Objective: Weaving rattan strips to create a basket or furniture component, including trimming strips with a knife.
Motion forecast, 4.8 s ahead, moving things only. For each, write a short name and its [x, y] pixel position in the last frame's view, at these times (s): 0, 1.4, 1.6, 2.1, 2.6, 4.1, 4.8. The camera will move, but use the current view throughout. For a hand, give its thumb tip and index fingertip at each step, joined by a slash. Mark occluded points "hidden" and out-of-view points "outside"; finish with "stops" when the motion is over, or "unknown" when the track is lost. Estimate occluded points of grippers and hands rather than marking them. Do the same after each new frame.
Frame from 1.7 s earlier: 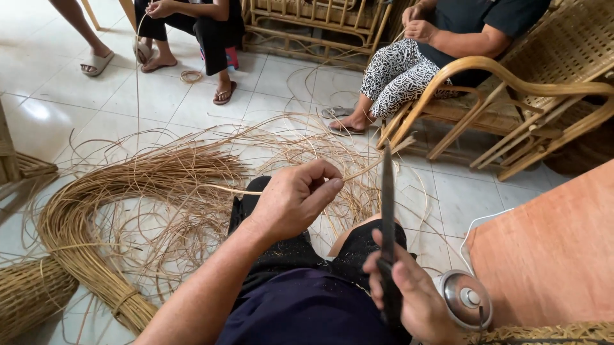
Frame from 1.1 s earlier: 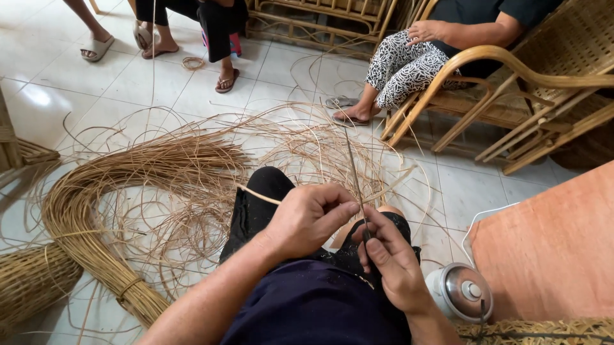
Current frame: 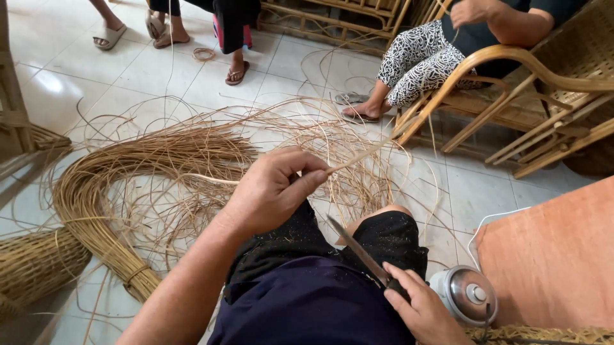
black-handled knife: [372, 265] [387, 287] stops
long pale rattan strip: [328, 172] [372, 228] [371, 225] [368, 215] [368, 223] [358, 215] [348, 204]
left hand: [322, 176]/[324, 177] [367, 233]/[371, 235] [363, 231]/[366, 233] [361, 220]/[368, 219] [359, 225]/[364, 225] [356, 216]/[350, 207] [351, 219]/[349, 218]
right hand: [389, 295]/[385, 269] [385, 218]/[377, 223] [382, 216]/[379, 207] [376, 218]/[372, 209] [375, 224]/[367, 219] [377, 222]/[363, 225] [359, 224]/[347, 223]

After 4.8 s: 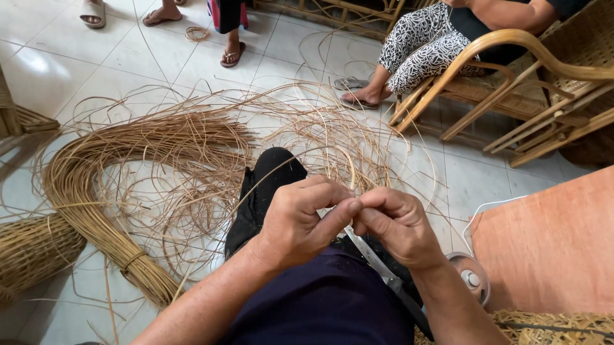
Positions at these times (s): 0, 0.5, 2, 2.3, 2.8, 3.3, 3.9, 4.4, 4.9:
long pale rattan strip: [352, 192] [349, 206] [336, 218] [334, 215] [330, 208] [369, 203] [354, 189] [357, 194] [350, 190]
left hand: [356, 206]/[353, 206] [336, 192]/[337, 209] [350, 218]/[323, 217] [352, 217]/[333, 220] [313, 192]/[305, 204] [389, 212]/[362, 194] [331, 158]/[329, 178] [355, 158]/[347, 171] [311, 185]/[303, 188]
right hand: [362, 211]/[351, 211] [371, 219]/[358, 221] [367, 224]/[349, 224] [356, 232]/[346, 224] [367, 218]/[355, 207] [374, 208]/[364, 203] [417, 209]/[397, 206] [384, 206]/[384, 196] [437, 197]/[437, 195]

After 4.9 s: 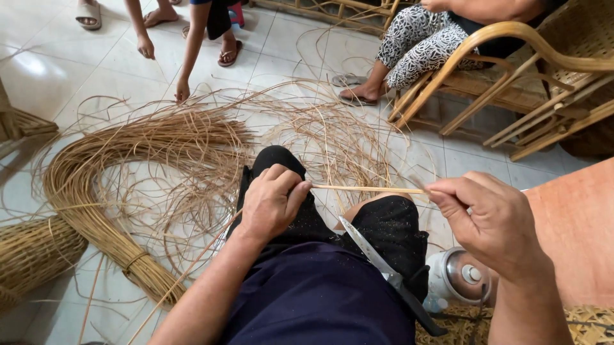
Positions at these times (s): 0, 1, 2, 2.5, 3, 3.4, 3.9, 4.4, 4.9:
long pale rattan strip: [345, 189] [371, 184] [385, 144] [397, 160] [343, 222] [336, 216] [333, 222] [340, 232] [340, 238]
left hand: [307, 184]/[299, 187] [322, 182]/[306, 181] [303, 108]/[291, 102] [230, 86]/[227, 92] [361, 235]/[359, 189] [350, 216]/[339, 226] [309, 197]/[312, 218] [353, 241]/[335, 231] [328, 217]/[323, 236]
right hand: [433, 195]/[432, 193] [498, 204]/[491, 196] [558, 218]/[548, 217] [466, 225]/[456, 225] [377, 232]/[374, 230] [355, 232]/[355, 229] [382, 240]/[376, 236] [359, 245]/[359, 237] [362, 250]/[361, 247]

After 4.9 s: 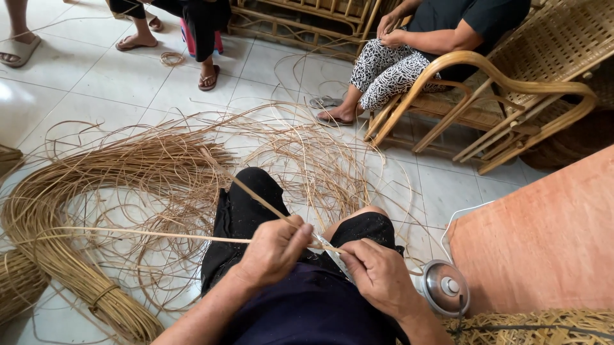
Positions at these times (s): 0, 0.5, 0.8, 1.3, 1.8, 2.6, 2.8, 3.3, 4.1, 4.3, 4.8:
long pale rattan strip: [320, 247] [316, 250] [310, 237] [307, 243] [328, 219] [322, 237] [322, 240] [314, 247] [319, 217] [324, 216] [301, 216]
left hand: [308, 228]/[304, 247] [304, 228]/[299, 242] [331, 251]/[316, 254] [285, 216]/[286, 233] [338, 221]/[317, 221] [319, 230]/[303, 235] [314, 233]/[301, 245] [301, 242]/[289, 256] [311, 204]/[291, 214] [342, 217]/[324, 222] [271, 188]/[276, 212]
right hand: [343, 258]/[341, 256] [337, 261]/[337, 255] [332, 260]/[330, 255] [343, 255]/[342, 257] [336, 226]/[333, 227] [336, 248]/[332, 242] [331, 250]/[331, 247] [339, 255]/[337, 254] [336, 223]/[331, 216] [337, 224]/[332, 226] [377, 227]/[368, 228]

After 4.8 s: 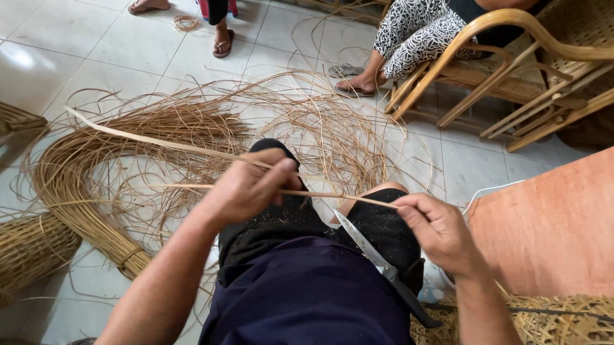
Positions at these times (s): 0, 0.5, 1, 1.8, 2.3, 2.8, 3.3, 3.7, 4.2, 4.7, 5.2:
long pale rattan strip: [320, 195] [340, 198] [327, 198] [345, 193] [326, 196] [337, 194] [356, 184] [326, 186] [349, 196] [361, 206] [344, 182]
left hand: [291, 164]/[295, 189] [357, 202]/[337, 190] [313, 176]/[307, 193] [362, 200]/[344, 194] [305, 165]/[301, 183] [326, 165]/[322, 177] [363, 187]/[355, 195] [289, 148]/[297, 169] [339, 184]/[329, 173] [353, 207]/[358, 203] [333, 189]/[340, 187]
right hand: [401, 209]/[390, 210] [361, 211]/[365, 208] [383, 210]/[379, 216] [357, 207]/[352, 209] [387, 211]/[376, 217] [364, 202]/[358, 195] [364, 199]/[360, 197] [399, 206]/[391, 201] [364, 202]/[360, 200] [382, 211]/[362, 214] [392, 264]/[392, 246]

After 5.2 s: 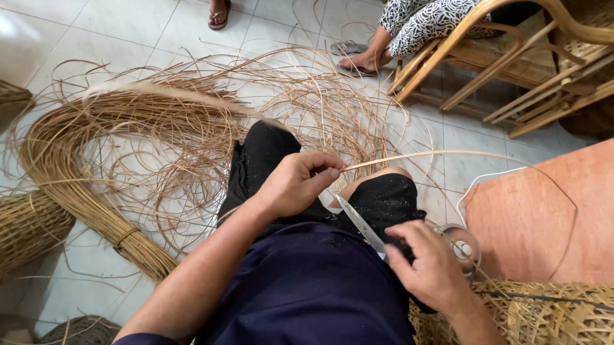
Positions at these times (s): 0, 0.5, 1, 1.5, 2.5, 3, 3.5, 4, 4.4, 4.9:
black-handled knife: [380, 247] [412, 264] [409, 216] [406, 217] [405, 214] [416, 234] [384, 265] stops
long pale rattan strip: [345, 169] [366, 164] [382, 193] [384, 194] [350, 215] [328, 187] [329, 194] [281, 178] [322, 208] [327, 179]
left hand: [335, 175]/[341, 173] [360, 165]/[358, 173] [375, 195]/[374, 201] [379, 200]/[376, 201] [343, 217]/[342, 219] [322, 194]/[321, 192] [316, 198]/[317, 197] [234, 187]/[236, 191] [307, 207]/[308, 209] [322, 182]/[321, 180]
right hand: [393, 252]/[393, 234] [430, 297]/[422, 270] [415, 242]/[410, 222] [410, 238]/[405, 221] [409, 241]/[405, 221] [420, 258]/[416, 243] [382, 242]/[387, 213] [410, 178]/[405, 168] [332, 214]/[322, 206] [345, 187]/[325, 189]

